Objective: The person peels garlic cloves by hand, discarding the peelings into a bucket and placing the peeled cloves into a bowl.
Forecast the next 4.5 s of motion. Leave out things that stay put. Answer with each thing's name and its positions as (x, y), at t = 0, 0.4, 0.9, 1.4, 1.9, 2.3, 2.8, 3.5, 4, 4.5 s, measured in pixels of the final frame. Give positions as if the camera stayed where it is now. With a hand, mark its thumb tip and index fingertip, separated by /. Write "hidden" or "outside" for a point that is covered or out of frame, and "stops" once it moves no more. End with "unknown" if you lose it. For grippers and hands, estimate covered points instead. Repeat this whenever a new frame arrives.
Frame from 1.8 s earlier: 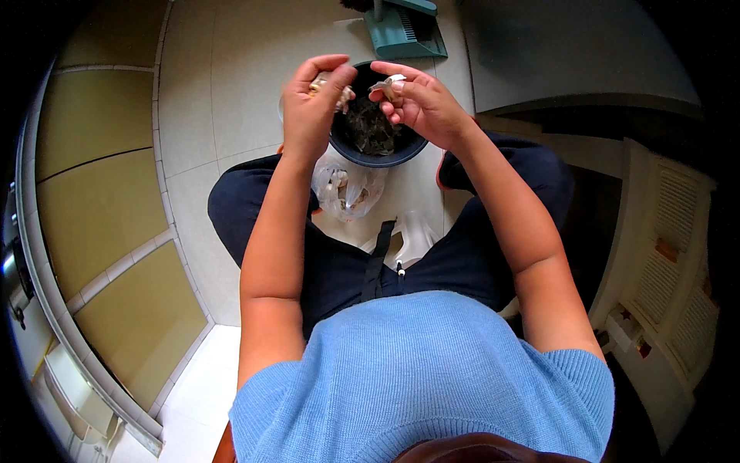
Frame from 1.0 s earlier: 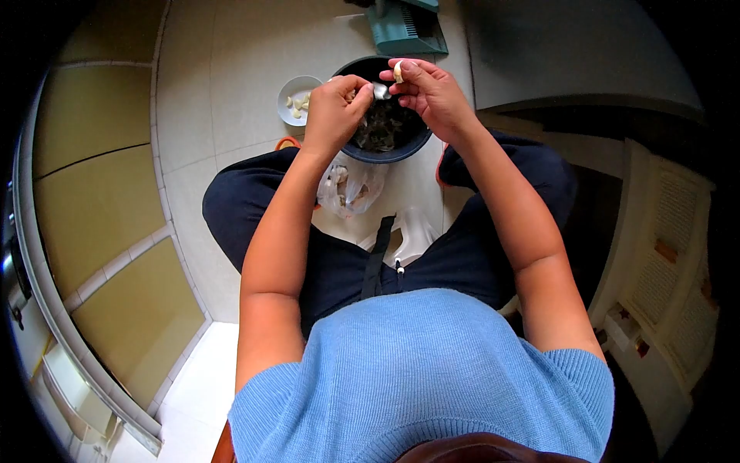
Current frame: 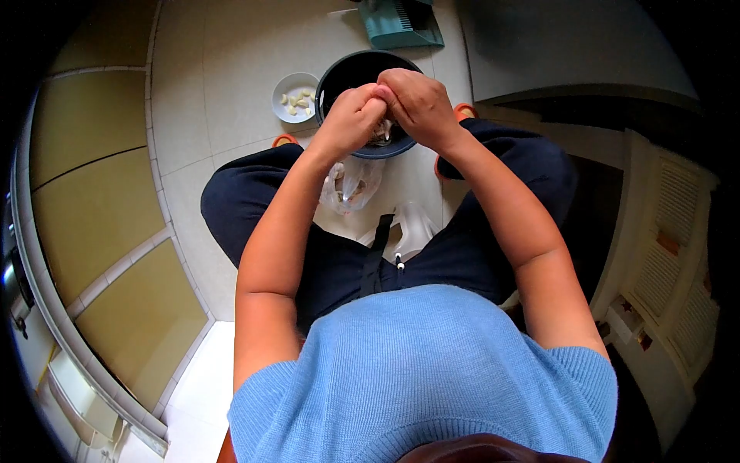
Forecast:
partial garlic bulb with papery skin: (382, 130) (384, 134) (385, 130) (377, 113) (349, 85) (347, 84) (355, 90) (353, 90) hidden hidden
single garlic clove: hidden hidden hidden (381, 67) (375, 63) (372, 65) (379, 76) (372, 76) (379, 79) (386, 93)
left hand: (383, 100)/(391, 103) (384, 103)/(397, 116) (380, 99)/(392, 112) (388, 79)/(384, 84) (376, 69)/(371, 61) (380, 75)/(375, 59) (387, 85)/(383, 70) (386, 84)/(369, 78) (385, 90)/(377, 76) (392, 105)/(394, 83)
right hand: (381, 89)/(392, 88) (378, 88)/(389, 92) (379, 83)/(385, 89) (391, 60)/(378, 62) (390, 69)/(371, 64) (387, 72)/(373, 70) (392, 72)/(390, 64) (385, 75)/(382, 73) (391, 76)/(388, 71) (392, 92)/(385, 99)

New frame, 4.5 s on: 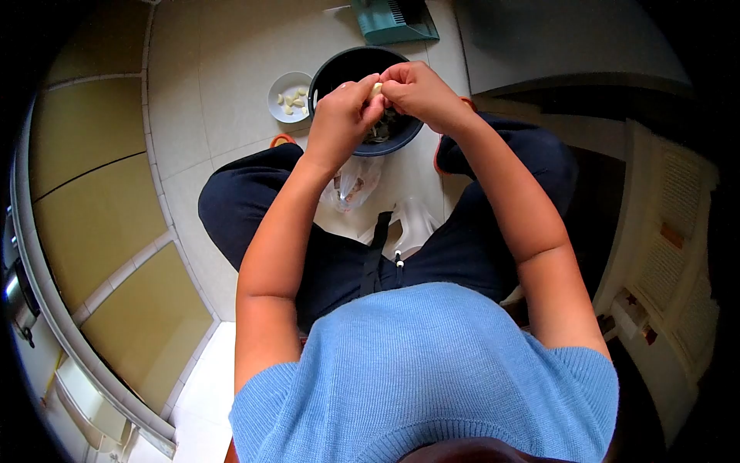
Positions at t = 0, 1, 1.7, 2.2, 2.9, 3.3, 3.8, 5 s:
single garlic clove: (376, 89) (359, 90) (359, 69) (362, 65) (362, 71) (364, 81) (359, 75) (359, 72)
left hand: (382, 101)/(383, 79) (365, 94)/(369, 76) (363, 74)/(366, 56) (363, 77)/(365, 60) (369, 85)/(364, 61) (373, 96)/(368, 74) (372, 89)/(363, 74) (359, 80)/(359, 61)
right hand: (382, 88)/(375, 95) (370, 91)/(368, 101) (379, 72)/(372, 68) (379, 66)/(370, 59) (377, 74)/(381, 65) (378, 80)/(383, 74) (377, 80)/(384, 76) (373, 72)/(365, 66)

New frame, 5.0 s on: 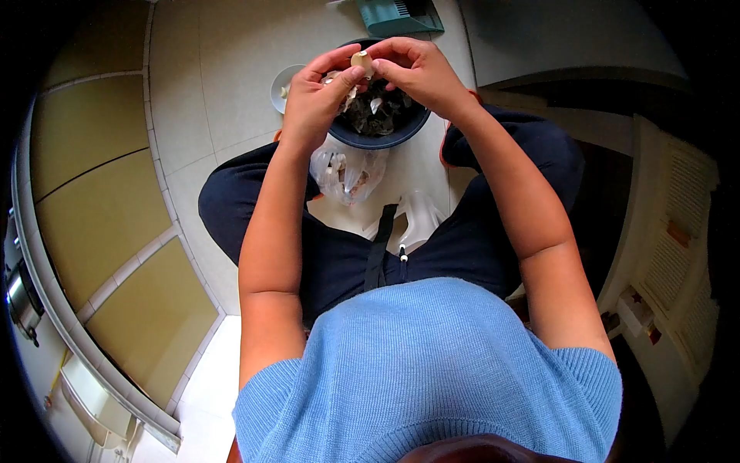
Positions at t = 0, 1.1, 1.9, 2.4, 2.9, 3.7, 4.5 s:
single garlic clove: (362, 63) (358, 69) (366, 77) (366, 84) (367, 86) (360, 69) (359, 69)
left hand: (362, 70)/(362, 52) (367, 74)/(349, 64) (369, 86)/(363, 72) (370, 93)/(365, 76) unknown
right hand: (376, 62)/(368, 56) (371, 68)/(367, 67) (371, 80)/(374, 82) (374, 84)/(374, 87) (373, 88)/(375, 91) (380, 70)/(373, 73) (370, 65)/(369, 68)

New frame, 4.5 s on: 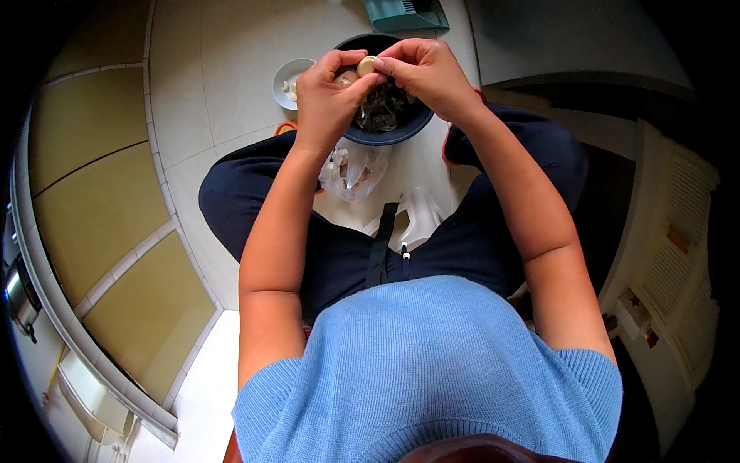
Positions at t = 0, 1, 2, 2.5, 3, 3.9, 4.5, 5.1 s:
partial garlic bulb with papery skin: (346, 79) (342, 87) (344, 86) (352, 88) (349, 84) (353, 92) stops
single garlic clove: (368, 66) (347, 50) (363, 56) (372, 59) (367, 62) (365, 62) (365, 64) (361, 68)
left hand: (380, 74)/(366, 60) (352, 54)/(351, 34) (364, 64)/(367, 49) (375, 66)/(378, 53) (381, 67)/(384, 53) (367, 64)/(377, 56) (362, 63)/(374, 55) (354, 67)/(375, 55)
right hand: (380, 63)/(379, 65) (396, 60)/(396, 60) (387, 59)/(383, 55) (389, 63)/(391, 62) (389, 63)/(397, 60) (382, 64)/(384, 59) (384, 59)/(383, 61) (404, 40)/(399, 43)

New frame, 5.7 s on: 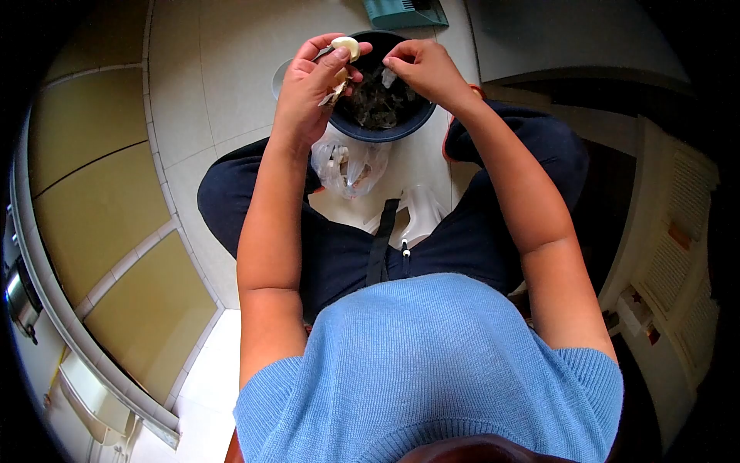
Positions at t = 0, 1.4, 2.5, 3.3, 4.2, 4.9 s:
partial garlic bulb with papery skin: (338, 83) (353, 76) (330, 75) stops
single garlic clove: (345, 47) (369, 50) (368, 61) (365, 66) (364, 64) (365, 53)
left hand: (345, 49)/(347, 40) (361, 50)/(365, 49) (358, 65)/(354, 64) (356, 66)/(354, 68) (357, 64)/(356, 65) (354, 58)/(354, 57)
right hand: (388, 59)/(391, 58) (375, 57)/(362, 44) (375, 62)/(366, 50) (376, 67)/(364, 54) (375, 69)/(364, 52) (375, 61)/(369, 42)

